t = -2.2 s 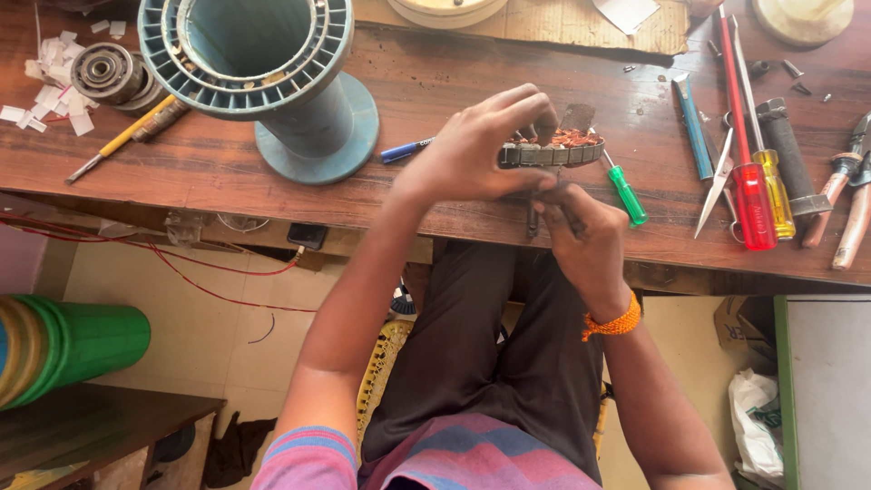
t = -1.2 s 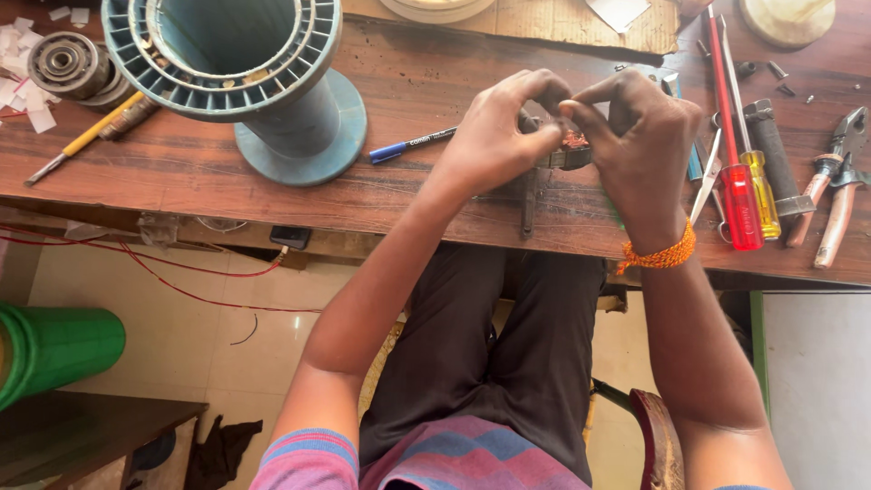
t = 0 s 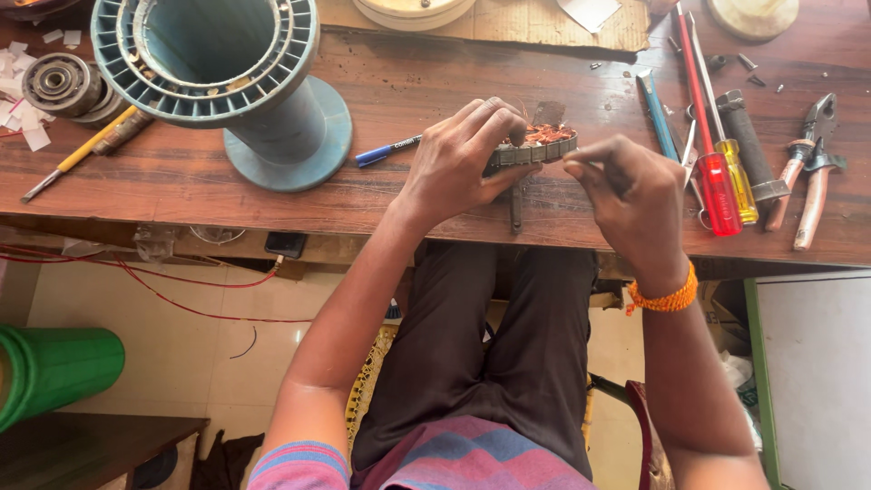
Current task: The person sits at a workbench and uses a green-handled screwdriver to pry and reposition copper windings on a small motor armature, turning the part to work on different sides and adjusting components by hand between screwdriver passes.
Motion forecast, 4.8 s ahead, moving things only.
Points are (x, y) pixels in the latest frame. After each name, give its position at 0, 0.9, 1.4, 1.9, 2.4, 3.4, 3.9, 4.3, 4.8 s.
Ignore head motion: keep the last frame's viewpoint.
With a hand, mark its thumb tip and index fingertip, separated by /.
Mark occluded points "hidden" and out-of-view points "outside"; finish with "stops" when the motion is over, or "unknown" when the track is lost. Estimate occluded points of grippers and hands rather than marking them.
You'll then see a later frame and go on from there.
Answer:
left hand: (535, 167)/(517, 133) (531, 171)/(520, 135) (542, 140)/(522, 110) (502, 145)/(517, 131) (536, 172)/(519, 129) (523, 136)/(528, 126) (535, 174)/(523, 125) (543, 167)/(525, 132) (544, 126)/(542, 109)
right hand: (570, 161)/(579, 157) (569, 159)/(575, 155) (541, 105)/(546, 99) (521, 171)/(531, 169) (566, 181)/(569, 178) (534, 128)/(545, 125) (540, 192)/(543, 189) (570, 143)/(572, 138) (544, 103)/(557, 101)

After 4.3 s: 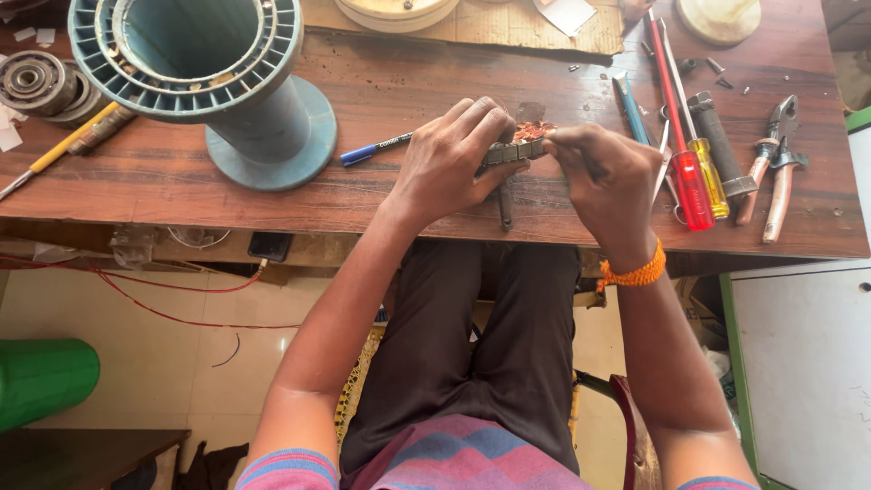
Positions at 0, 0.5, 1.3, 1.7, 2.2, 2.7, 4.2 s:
left hand: (525, 166)/(507, 132) (525, 126)/(523, 110) (517, 173)/(518, 131) (515, 165)/(516, 137) (523, 121)/(519, 99) (490, 146)/(500, 124) (512, 128)/(516, 120)
right hand: (551, 142)/(553, 136) (525, 104)/(537, 102) (524, 194)/(524, 191) (560, 150)/(570, 152) (525, 97)/(534, 99) (502, 177)/(508, 174) (521, 111)/(533, 109)

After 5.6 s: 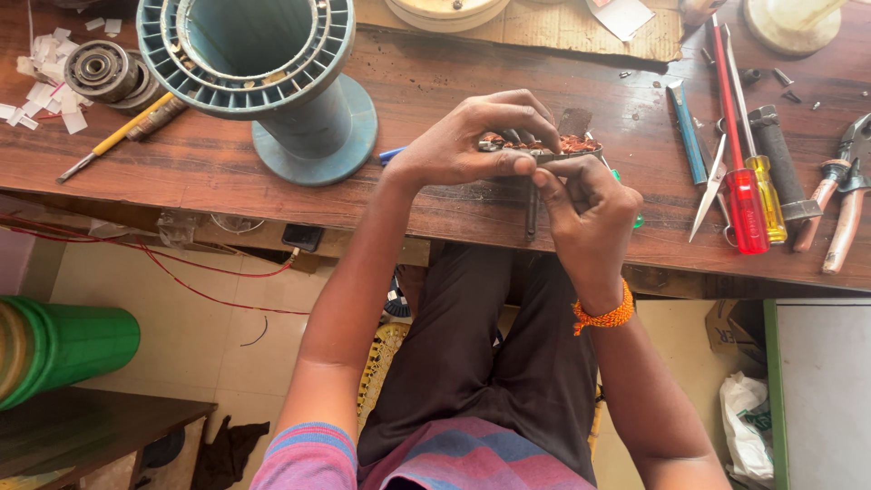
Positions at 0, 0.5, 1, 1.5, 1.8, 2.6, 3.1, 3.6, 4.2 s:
left hand: (534, 176)/(554, 144) (548, 193)/(557, 142) (552, 179)/(557, 146) (552, 175)/(555, 148) (557, 183)/(557, 143) (567, 136)/(561, 117) (535, 149)/(543, 137) (556, 178)/(542, 136) (569, 142)/(553, 118)
right hand: (541, 169)/(547, 169) (534, 216)/(536, 214) (591, 164)/(598, 158) (597, 142)/(603, 139) (583, 190)/(589, 186) (572, 102)/(580, 102) (544, 183)/(552, 181) (583, 188)/(589, 182) (575, 121)/(578, 113)

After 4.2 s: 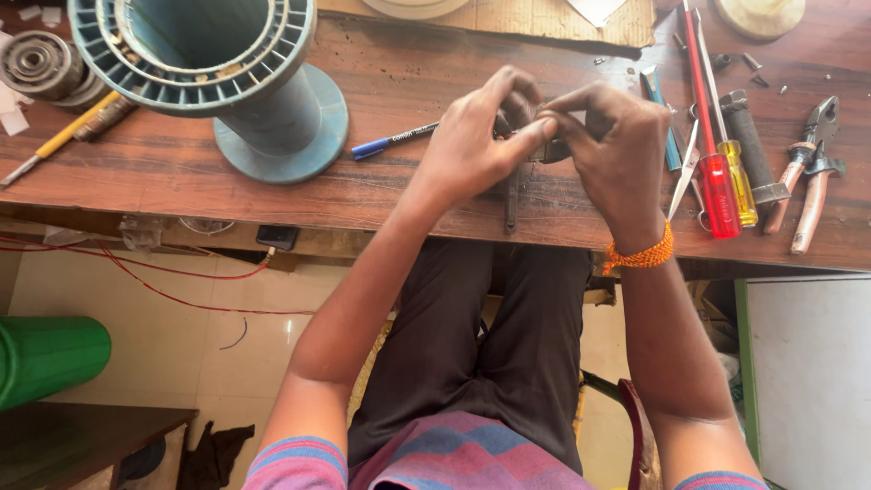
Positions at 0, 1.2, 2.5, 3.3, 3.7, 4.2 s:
left hand: (546, 131)/(529, 107) (532, 143)/(540, 127) (519, 169)/(528, 129) (524, 136)/(533, 126) (503, 143)/(511, 133) (533, 177)/(516, 129)
right hand: (551, 110)/(554, 102) (542, 127)/(553, 131) (564, 155)/(571, 151) (540, 125)/(554, 123) (509, 177)/(521, 178) (555, 186)/(563, 181)

